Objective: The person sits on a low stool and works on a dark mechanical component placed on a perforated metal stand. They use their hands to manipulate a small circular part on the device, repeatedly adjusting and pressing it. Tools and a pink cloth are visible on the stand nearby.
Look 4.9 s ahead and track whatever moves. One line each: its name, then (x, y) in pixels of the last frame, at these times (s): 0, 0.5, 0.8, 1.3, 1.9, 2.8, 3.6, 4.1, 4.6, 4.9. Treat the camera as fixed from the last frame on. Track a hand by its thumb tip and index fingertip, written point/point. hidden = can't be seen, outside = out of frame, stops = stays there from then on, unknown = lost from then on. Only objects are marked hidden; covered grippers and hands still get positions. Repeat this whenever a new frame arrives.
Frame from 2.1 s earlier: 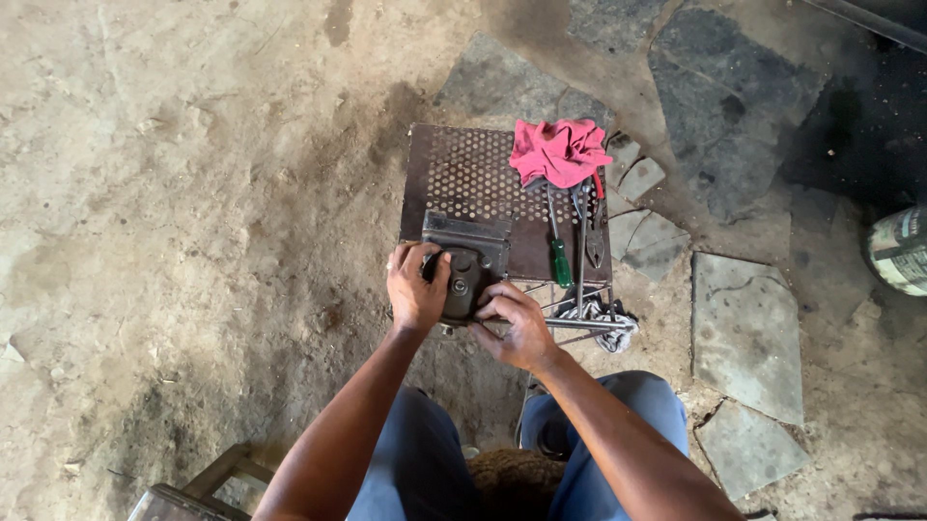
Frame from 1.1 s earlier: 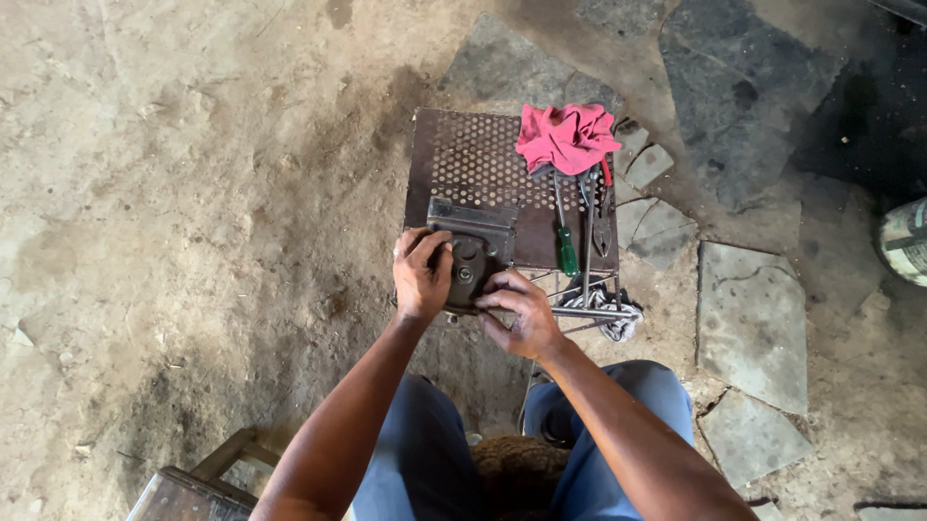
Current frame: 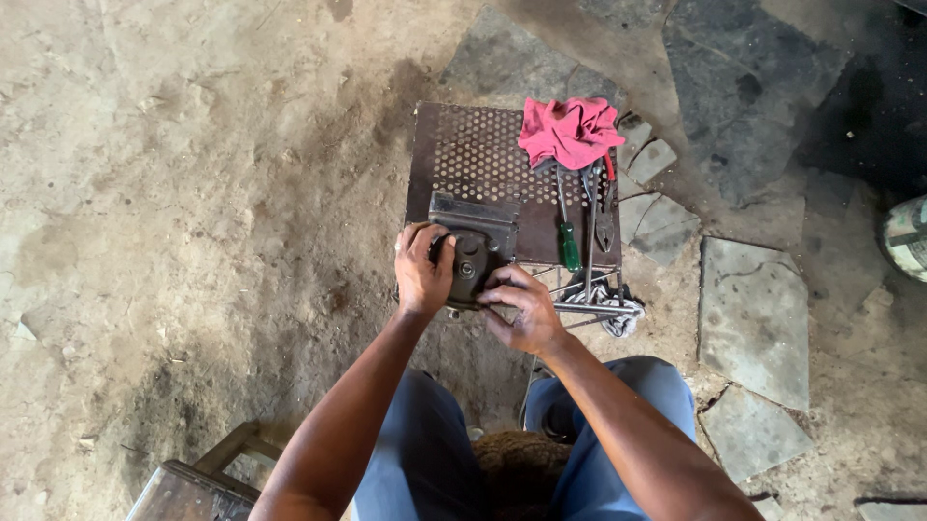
small dark bolt: hidden hidden hidden hidden (543, 224) (491, 240) (453, 265) (428, 282) stops
left hand: (449, 239)/(442, 229) (447, 241)/(440, 232) (448, 241)/(441, 232) (451, 237)/(444, 227) (485, 252)/(480, 246) (460, 270)/(460, 238) (443, 287)/(441, 274) (431, 284)/(430, 268) (437, 289)/(443, 276) (434, 289)/(437, 274)
right hand: (481, 312)/(483, 301) (482, 314)/(483, 298) (477, 310)/(489, 302) (472, 310)/(490, 305) (544, 225)/(544, 216) (509, 236)/(513, 226) (459, 273)/(459, 246) (468, 267)/(464, 241) stops

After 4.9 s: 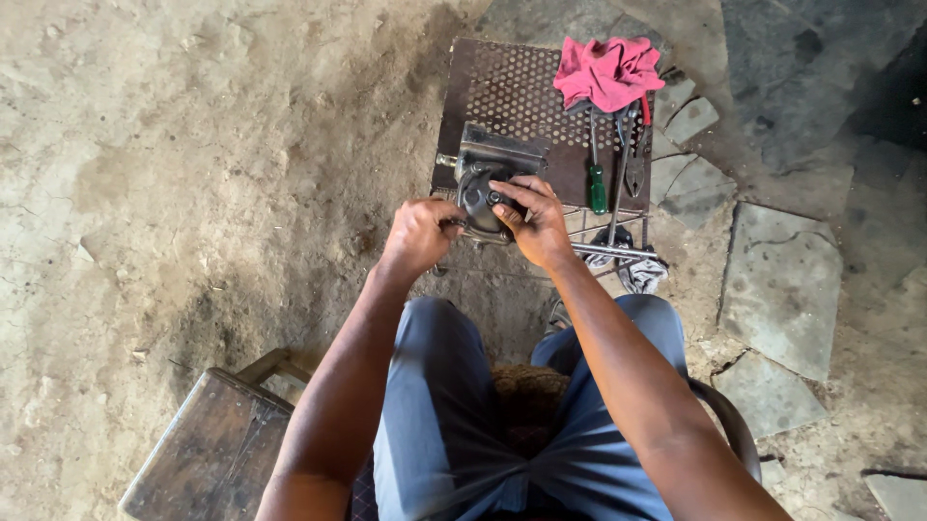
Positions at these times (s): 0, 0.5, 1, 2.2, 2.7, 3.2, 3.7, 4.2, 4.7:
left hand: (461, 229)/(465, 214) (473, 230)/(457, 211) (469, 236)/(470, 211) stops

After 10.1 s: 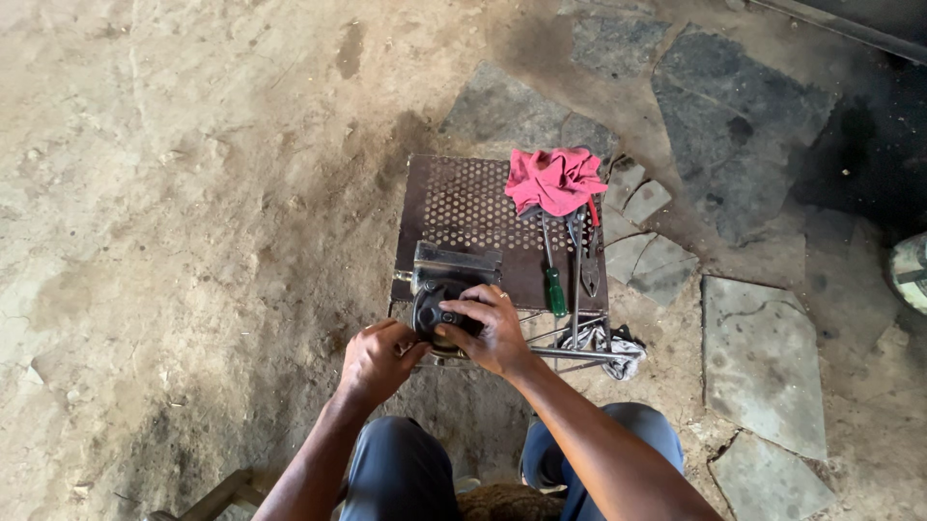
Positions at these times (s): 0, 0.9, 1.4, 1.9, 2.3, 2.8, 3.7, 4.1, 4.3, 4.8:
small dark bolt: hidden hidden hidden hidden hidden hidden hidden hidden (451, 313) (469, 297)
left hand: (428, 348)/(414, 343) (421, 351)/(422, 341) (425, 350)/(413, 342) (427, 351)/(409, 345) (425, 349)/(413, 345) (424, 349)/(413, 346) (417, 348)/(407, 343) (433, 336)/(429, 302) (444, 332)/(439, 307) (448, 336)/(438, 310)
right hand: (439, 332)/(443, 304) (438, 333)/(443, 306) (439, 334)/(443, 305) (437, 334)/(443, 307) (439, 334)/(443, 308) (438, 336)/(444, 306) (437, 337)/(440, 309) (443, 330)/(440, 305) (455, 319)/(453, 306) (463, 303)/(471, 289)

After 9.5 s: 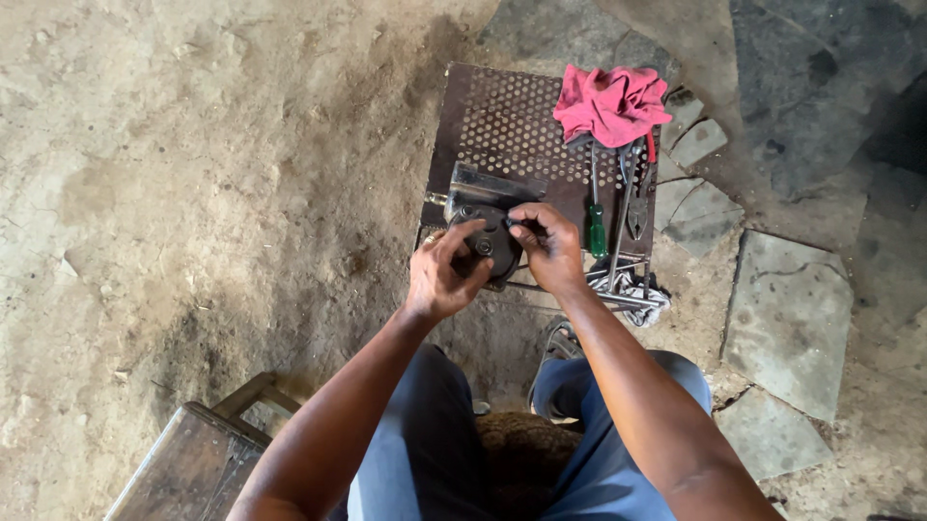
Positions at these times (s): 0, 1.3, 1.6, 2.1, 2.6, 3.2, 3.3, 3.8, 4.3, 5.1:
left hand: (489, 263)/(482, 222) (492, 261)/(473, 241) (481, 259)/(477, 239) (488, 267)/(481, 238) (478, 259)/(477, 236) (488, 260)/(477, 235) (485, 261)/(481, 237) (476, 259)/(473, 238) (482, 262)/(473, 236) (484, 266)/(466, 243)

